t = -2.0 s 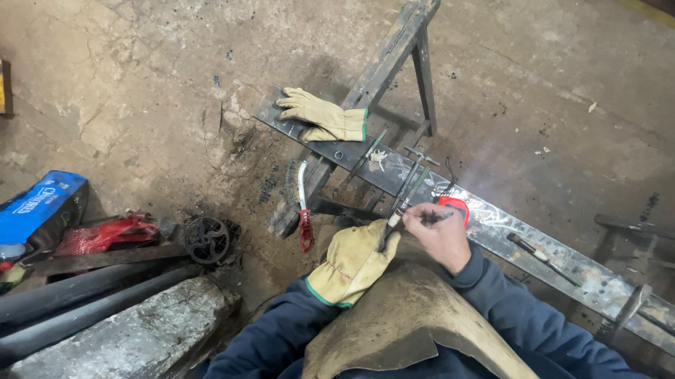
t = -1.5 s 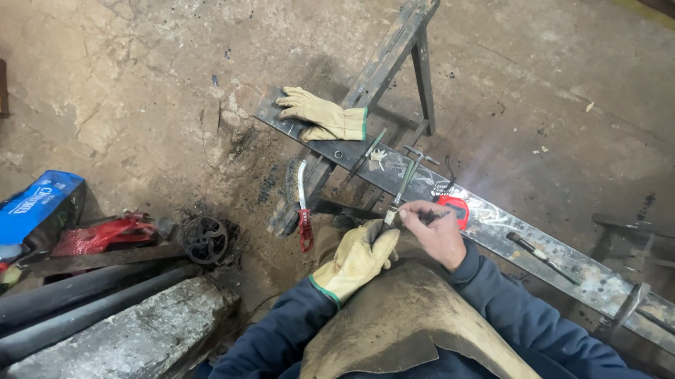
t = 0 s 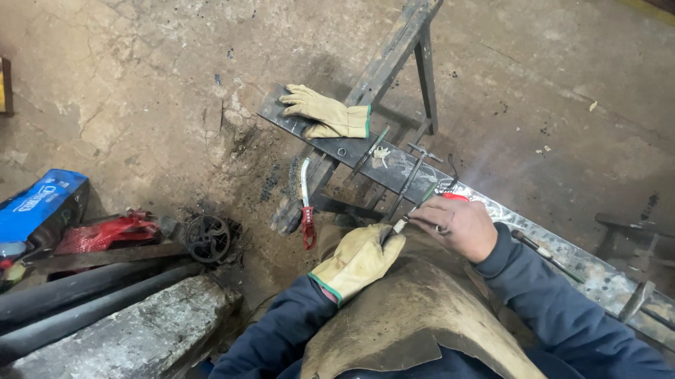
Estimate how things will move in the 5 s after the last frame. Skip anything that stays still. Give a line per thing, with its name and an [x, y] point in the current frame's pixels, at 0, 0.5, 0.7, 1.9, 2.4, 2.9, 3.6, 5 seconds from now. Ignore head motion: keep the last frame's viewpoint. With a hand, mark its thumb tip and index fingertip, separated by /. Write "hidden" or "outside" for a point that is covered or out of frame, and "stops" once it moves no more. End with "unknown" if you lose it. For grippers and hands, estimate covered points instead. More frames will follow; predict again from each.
metal rod with green end: [408, 216] [405, 219] [405, 219] [407, 214] [403, 209] [409, 215] [409, 220] [386, 179]
metal scissors: [427, 228] [422, 235] [422, 235] [427, 234] [458, 202] [437, 215] [436, 226] [405, 231]
piece of off-white masking tape: [400, 225] [398, 226] [397, 226] [399, 223] [392, 218] [396, 222] [393, 227] [380, 195]
left hand: [399, 238]/[394, 237] [398, 239]/[391, 242] [398, 240]/[392, 241] [397, 238]/[390, 237] [392, 234]/[387, 227] [390, 234]/[385, 224] [383, 231]/[383, 218] [400, 220]/[391, 208]
right hand: [417, 226]/[411, 215] [423, 235]/[404, 215] [423, 234]/[404, 215] [418, 226]/[408, 210] [449, 205]/[445, 192] [415, 224]/[411, 215] [412, 242]/[422, 231] [405, 241]/[405, 248]

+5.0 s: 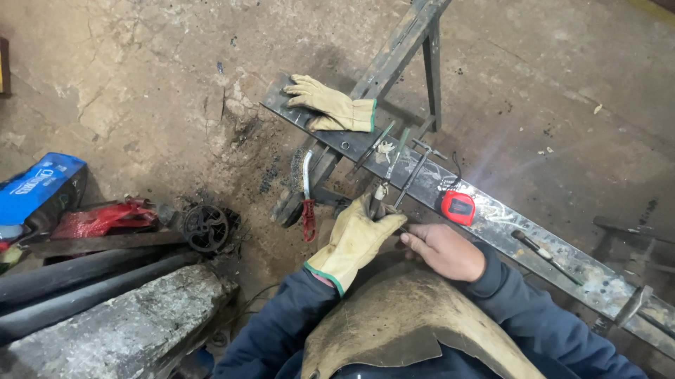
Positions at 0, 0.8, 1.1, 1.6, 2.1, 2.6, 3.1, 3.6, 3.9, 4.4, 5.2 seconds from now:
metal rod with green end: [388, 176] [369, 170] [368, 170] [358, 168] [315, 155] [355, 175] [366, 189] [371, 190] [376, 191] [380, 196] [368, 182]
metal scissors: [405, 228] [403, 237] [402, 238] [402, 237] [406, 243] [412, 226] [403, 228] [402, 228] [401, 229] [397, 232] [397, 223]
piece of off-white masking tape: [381, 192] [365, 187] [363, 189] [356, 187] [320, 177] [351, 192] [362, 206] [367, 207] [369, 209] [372, 212] [362, 199]
left hand: [401, 218]/[392, 205] [391, 215]/[382, 203] [387, 214]/[378, 206] [384, 216]/[375, 206] [363, 196]/[353, 195] [386, 226]/[373, 212] [388, 230]/[381, 221] [388, 234]/[379, 229] [387, 235]/[378, 224] [387, 238]/[375, 233] [382, 228]/[376, 219]
right hand: [405, 239]/[404, 246] [420, 255]/[408, 234] [421, 256]/[413, 242] [413, 250]/[419, 242] [429, 256]/[426, 247] [422, 246]/[420, 256] [424, 223]/[442, 210] [433, 219]/[424, 204] [420, 213]/[424, 206] [448, 189]/[449, 181] [433, 227]/[429, 214]

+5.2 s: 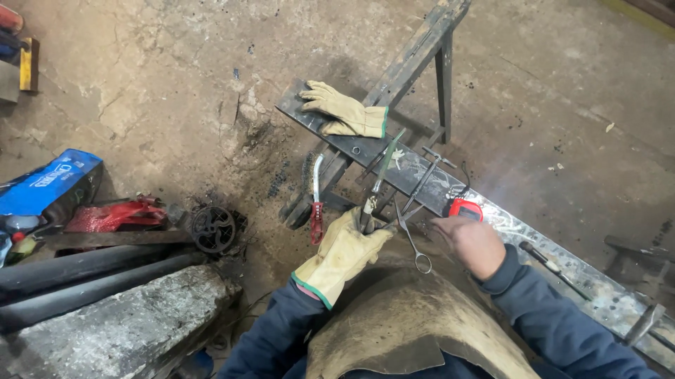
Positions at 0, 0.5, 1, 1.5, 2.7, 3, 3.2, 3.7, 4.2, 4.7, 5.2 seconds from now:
metal rod with green end: [377, 187] [375, 185] [397, 195] [384, 191] [352, 183] [369, 190] [374, 194] [397, 210] [400, 212] stops
metal scissors: [405, 228] [403, 225] [408, 244] [409, 235] [395, 223] [407, 234] [414, 225] [409, 244] [409, 236] stops
piece of off-white masking tape: [370, 204] [368, 202] [387, 210] [377, 207] [350, 203] [364, 209] [369, 211] [389, 223] [392, 224] [398, 230] [397, 227]
left hand: [390, 233]/[384, 224] [388, 230]/[382, 216] [388, 231]/[381, 222] [394, 235]/[388, 225] [376, 226]/[369, 222] [392, 234]/[382, 230] [391, 236]/[388, 226] [404, 248]/[397, 250] [401, 245]/[405, 251] [402, 247]/[396, 256] [399, 241]/[388, 241]
right hand: [440, 234]/[436, 221] [437, 244]/[423, 226] [394, 221]/[403, 208] [436, 223]/[447, 216] [431, 223]/[433, 214] [411, 225]/[396, 216] [424, 218]/[410, 219] [413, 242]/[415, 235] stops

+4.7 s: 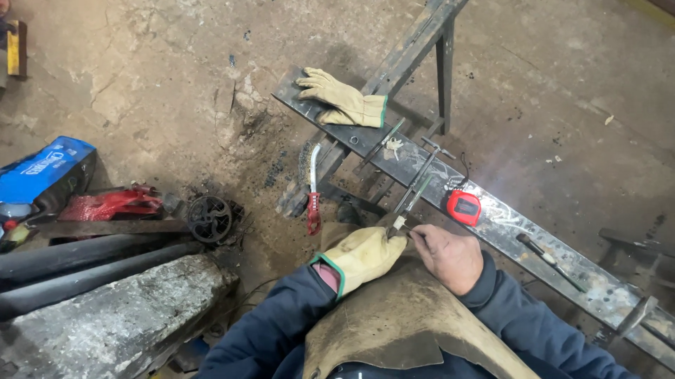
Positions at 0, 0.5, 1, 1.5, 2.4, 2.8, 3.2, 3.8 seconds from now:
metal rod with green end: [407, 210] [406, 206] [405, 207] [407, 211] [414, 230] [402, 218] [389, 219] [378, 206]
metal scissors: [410, 230] [410, 228] [408, 229] [410, 230] [422, 240] [449, 228] [441, 213] [433, 197]
piece of off-white masking tape: [399, 222] [398, 219] [398, 218] [398, 222] [409, 233] [392, 225] [380, 225] [370, 215]
left hand: [402, 239]/[395, 248] [399, 233]/[388, 233] [397, 234]/[382, 239] [394, 256]/[387, 243] [370, 260]/[372, 258] [381, 244]/[374, 241] [374, 250]/[366, 243] [366, 228]/[356, 230]
right hand: [413, 239]/[418, 231] [413, 236]/[419, 229] [411, 235]/[418, 230] [410, 237]/[417, 232] [417, 232]/[424, 228] [429, 239]/[454, 230] [440, 187]/[447, 184] [442, 195]/[439, 179]

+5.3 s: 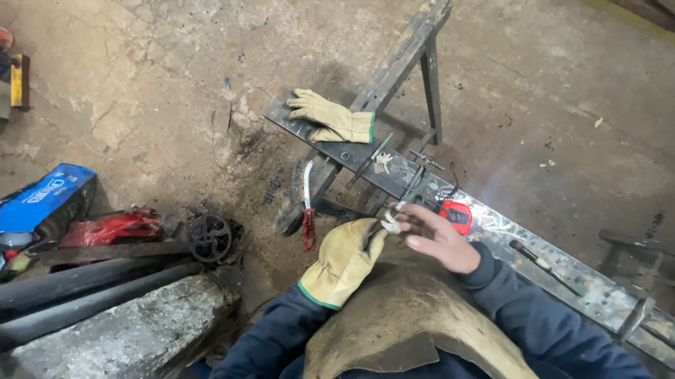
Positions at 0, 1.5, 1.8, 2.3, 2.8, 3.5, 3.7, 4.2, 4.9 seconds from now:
metal rod with green end: [400, 207] [402, 250] [399, 244] [399, 245] [359, 206] [380, 205] [379, 204] [374, 203] [386, 213]
piece of off-white masking tape: [391, 223] [418, 222] [420, 221] [418, 201] [420, 232] [410, 212] [418, 213] [445, 214] [452, 215]
left hand: [383, 236]/[385, 224] [381, 247]/[384, 235] [381, 259]/[378, 246] [376, 251]/[370, 249] [363, 238]/[369, 242] [372, 237]/[381, 248] [377, 236]/[375, 238] [369, 233]/[360, 226] [374, 230]/[358, 224]
right hand: [403, 232]/[398, 206] [408, 238]/[416, 229] [410, 238]/[417, 227] [409, 209]/[418, 194] [421, 243]/[409, 235] [391, 222]/[406, 217] [394, 222]/[414, 217] [421, 221]/[442, 217] [428, 222]/[448, 218]

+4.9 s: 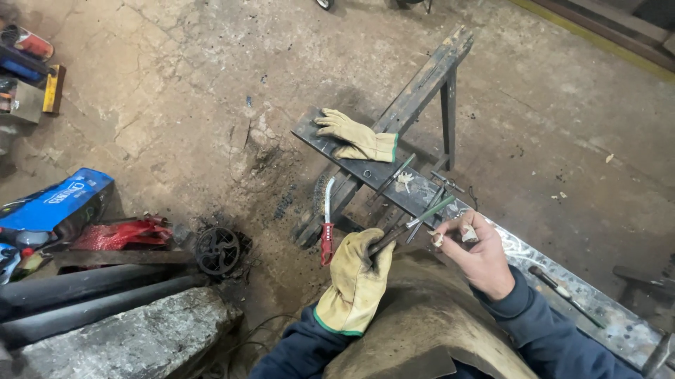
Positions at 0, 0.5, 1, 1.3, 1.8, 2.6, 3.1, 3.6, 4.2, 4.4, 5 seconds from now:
metal rod with green end: [411, 224] [391, 200] [399, 171] stops
piece of off-white masking tape: [467, 234] [481, 253] [485, 261] [485, 261] [457, 242] [430, 244] [423, 246] [416, 248] [412, 238] [405, 211] [414, 186]
left hand: [392, 242]/[377, 235] [385, 228]/[377, 230] [386, 188]/[372, 190] [379, 192]/[366, 184] [351, 192]/[345, 202] [403, 226]/[408, 225] [408, 236]/[410, 236] [408, 236]/[421, 244] [403, 230]/[418, 245] [390, 224]/[394, 243] [362, 226]/[373, 237]
right hand: [443, 239]/[464, 236] [458, 255]/[470, 253] [461, 263]/[478, 262] [462, 262]/[472, 260] [437, 243]/[451, 244] [422, 240]/[432, 235] [422, 253]/[416, 232] [422, 249]/[429, 244] [418, 244]/[418, 234] [410, 216]/[413, 212] [432, 187]/[433, 181]

